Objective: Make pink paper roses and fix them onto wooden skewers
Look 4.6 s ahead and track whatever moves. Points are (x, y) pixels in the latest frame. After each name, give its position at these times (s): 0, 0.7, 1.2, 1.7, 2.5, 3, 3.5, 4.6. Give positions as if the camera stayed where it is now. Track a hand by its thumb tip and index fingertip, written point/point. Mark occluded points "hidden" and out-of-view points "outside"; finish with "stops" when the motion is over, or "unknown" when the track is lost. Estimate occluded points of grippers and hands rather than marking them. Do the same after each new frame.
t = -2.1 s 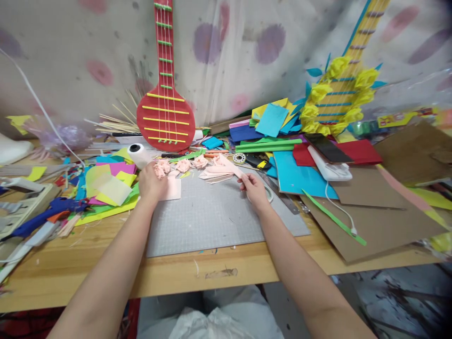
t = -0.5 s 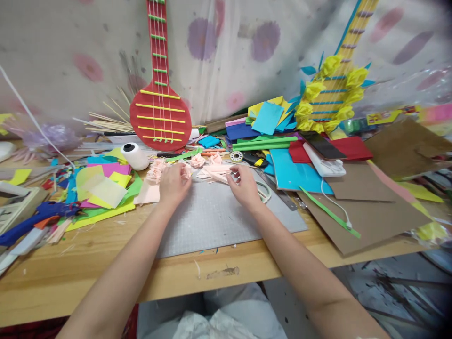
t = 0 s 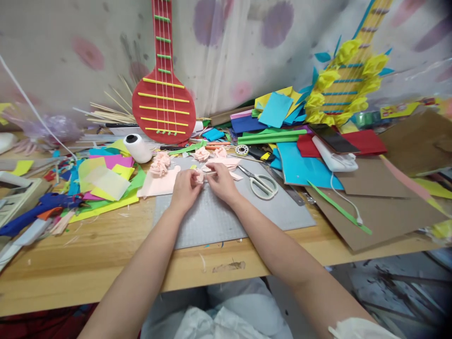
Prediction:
pink paper rose: (200, 176) (199, 174) (204, 172) (206, 169) (204, 169) (202, 175) (188, 171) (186, 171)
left hand: (200, 184)/(197, 176) (199, 179)/(196, 180) (203, 181)/(208, 175) (202, 181)/(208, 171) (201, 181)/(204, 176) (203, 182)/(199, 182) (185, 175)/(189, 174) (185, 178)/(181, 179)
right hand: (208, 175)/(205, 166) (206, 173)/(208, 164) (207, 172)/(212, 160) (207, 170)/(214, 159) (206, 173)/(211, 160) (243, 154)/(238, 150) (249, 158)/(248, 156) (200, 178)/(199, 179)

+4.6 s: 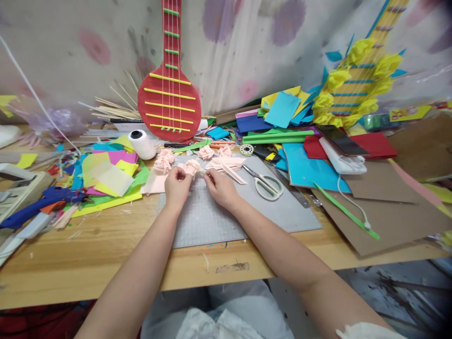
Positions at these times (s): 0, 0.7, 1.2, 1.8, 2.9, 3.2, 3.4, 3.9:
pink paper rose: (191, 169) (193, 169) (198, 167) (191, 167) (186, 161) (182, 163) stops
wooden skewer: (203, 171) (203, 174) (204, 175) (200, 178) (196, 176) stops
left hand: (190, 176)/(186, 177) (197, 176)/(186, 167) (201, 175)/(190, 165) (192, 168)/(176, 169) (186, 169)/(177, 164) (187, 172)/(182, 168) stops
right hand: (205, 177)/(204, 178) (205, 178)/(203, 181) (204, 170)/(209, 163) (202, 181)/(209, 173) (202, 180)/(203, 184) stops

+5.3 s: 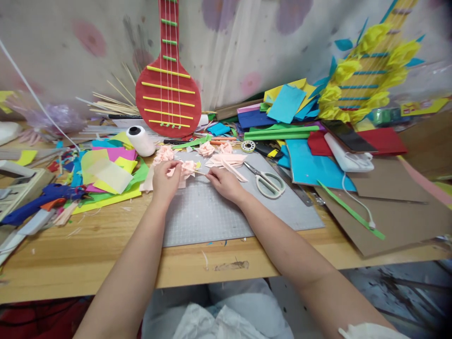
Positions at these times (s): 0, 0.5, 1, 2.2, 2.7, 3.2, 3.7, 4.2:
pink paper rose: (187, 169) (189, 171) (189, 173) (181, 174) (183, 171) (178, 173) (187, 176) (189, 173)
wooden skewer: (201, 173) (203, 175) (204, 176) (203, 173) (203, 171) (205, 173) (212, 167) (204, 178)
left hand: (181, 166)/(182, 165) (187, 172)/(185, 171) (192, 177)/(189, 175) (168, 159)/(164, 162) (171, 155)/(179, 166) (180, 169)/(171, 158) (193, 174)/(173, 151) (181, 163)/(175, 153)
right hand: (207, 176)/(208, 179) (209, 177)/(210, 179) (210, 176)/(211, 181) (211, 173)/(211, 178) (209, 174)/(211, 174) (214, 174)/(215, 174) (213, 171)/(214, 170) (206, 177)/(217, 184)

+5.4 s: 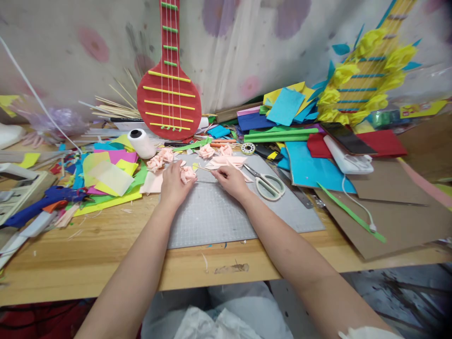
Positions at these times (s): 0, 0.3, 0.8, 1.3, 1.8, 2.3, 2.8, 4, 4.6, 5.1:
pink paper rose: (188, 174) (190, 174) (192, 174) (192, 173) (201, 172) (202, 170) (201, 174) (198, 173) (196, 170) (195, 167)
wooden skewer: (208, 169) (208, 167) (211, 164) (210, 164) (212, 166) (210, 169) (205, 177) (194, 183) (196, 177) (197, 177)
left hand: (195, 179)/(184, 162) (196, 179)/(189, 163) (192, 182)/(192, 180) (191, 180)/(192, 180) (199, 180)/(201, 181) (197, 176)/(197, 180) (195, 179)/(198, 177) (198, 183)/(199, 184) (196, 182)/(199, 177) (197, 177)/(196, 176)
right hand: (212, 172)/(216, 178) (214, 168)/(217, 176) (215, 167)/(219, 175) (213, 169)/(219, 177) (207, 174)/(215, 168) (206, 178)/(211, 170) (205, 183)/(202, 181) (201, 190)/(193, 189) (206, 177)/(207, 181) (203, 177)/(205, 185)

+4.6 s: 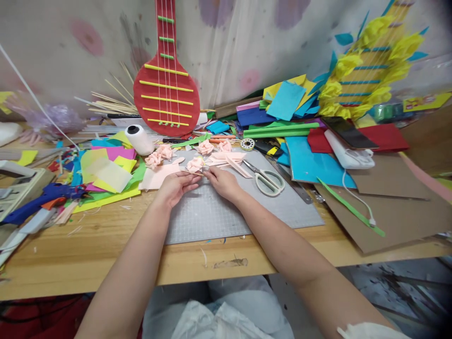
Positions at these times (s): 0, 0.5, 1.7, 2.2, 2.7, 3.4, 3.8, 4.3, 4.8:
pink paper rose: (195, 166) (194, 163) (186, 158) (186, 157) (191, 158) (182, 167) (190, 164) (178, 155) (179, 161)
wooden skewer: (195, 173) (196, 173) (195, 173) (195, 170) (198, 172) (212, 181) (204, 180) (195, 171) (191, 169)
left hand: (195, 178)/(198, 173) (195, 173)/(195, 172) (190, 164)/(187, 170) (187, 163)/(186, 166) (191, 170)/(190, 167) (190, 167)/(180, 164) (189, 167)/(181, 164) (179, 164)/(176, 162) (179, 162)/(180, 163)
right hand: (205, 173)/(206, 177) (202, 173)/(204, 182) (200, 176)/(202, 182) (200, 176)/(201, 176) (204, 177)/(205, 177) (180, 164)/(176, 164) (187, 157)/(179, 160) (194, 155)/(194, 150) (200, 174)/(201, 177)

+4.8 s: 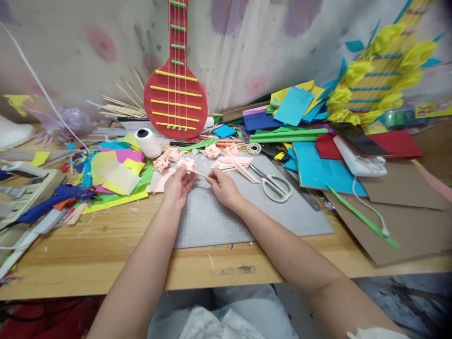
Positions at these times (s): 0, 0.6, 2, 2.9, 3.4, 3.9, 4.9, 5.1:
pink paper rose: (186, 165) (187, 162) (186, 166) (189, 168) (198, 163) (194, 170) (193, 155) (191, 155)
wooden skewer: (198, 173) (199, 175) (213, 160) (226, 158) (235, 143) (243, 142) (266, 127) (255, 140)
left hand: (187, 165)/(188, 167) (187, 167)/(186, 165) (182, 171)/(179, 166) (195, 174)/(182, 163) (190, 164)/(191, 159) (191, 151)/(181, 150) (195, 170)/(201, 154) (202, 181)/(209, 169)
right hand: (207, 178)/(208, 181) (207, 179)/(208, 183) (223, 169)/(223, 173) (228, 165)/(228, 167) (239, 159)/(238, 161) (244, 158)/(242, 160) (255, 149)/(249, 147) (255, 160)/(259, 157)

